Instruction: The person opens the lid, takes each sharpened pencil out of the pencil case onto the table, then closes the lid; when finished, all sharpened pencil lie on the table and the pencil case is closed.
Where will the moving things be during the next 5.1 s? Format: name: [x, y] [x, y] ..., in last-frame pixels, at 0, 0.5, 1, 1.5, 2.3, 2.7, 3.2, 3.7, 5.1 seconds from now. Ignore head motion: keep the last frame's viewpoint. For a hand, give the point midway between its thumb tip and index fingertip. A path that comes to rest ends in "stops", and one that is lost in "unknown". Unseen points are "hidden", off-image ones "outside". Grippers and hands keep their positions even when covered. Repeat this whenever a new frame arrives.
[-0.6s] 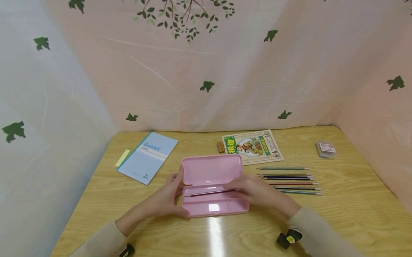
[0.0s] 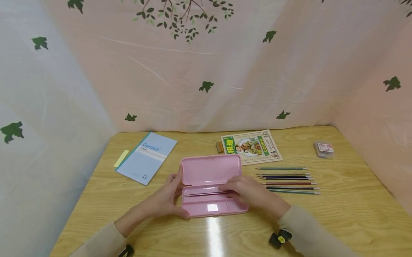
dark red pencil: [212, 193] [212, 194] [213, 194] [214, 195] [227, 186] [245, 188] [276, 191] [289, 194] [289, 194]
right hand: [223, 192] [223, 193] [223, 194] [223, 194] [239, 187] [257, 188] [284, 193] [299, 197] [302, 196]

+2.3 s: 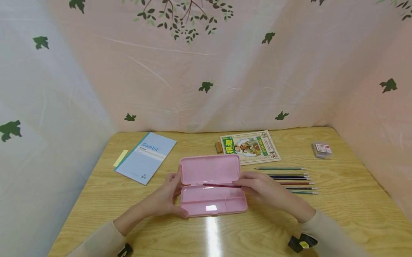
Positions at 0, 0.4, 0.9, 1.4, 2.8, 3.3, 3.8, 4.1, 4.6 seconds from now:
dark red pencil: [227, 186] [244, 188] [274, 191] [287, 194] stops
right hand: [238, 186] [256, 187] [282, 192] [297, 197] [300, 195] [300, 193] [284, 171] [264, 165] [245, 169]

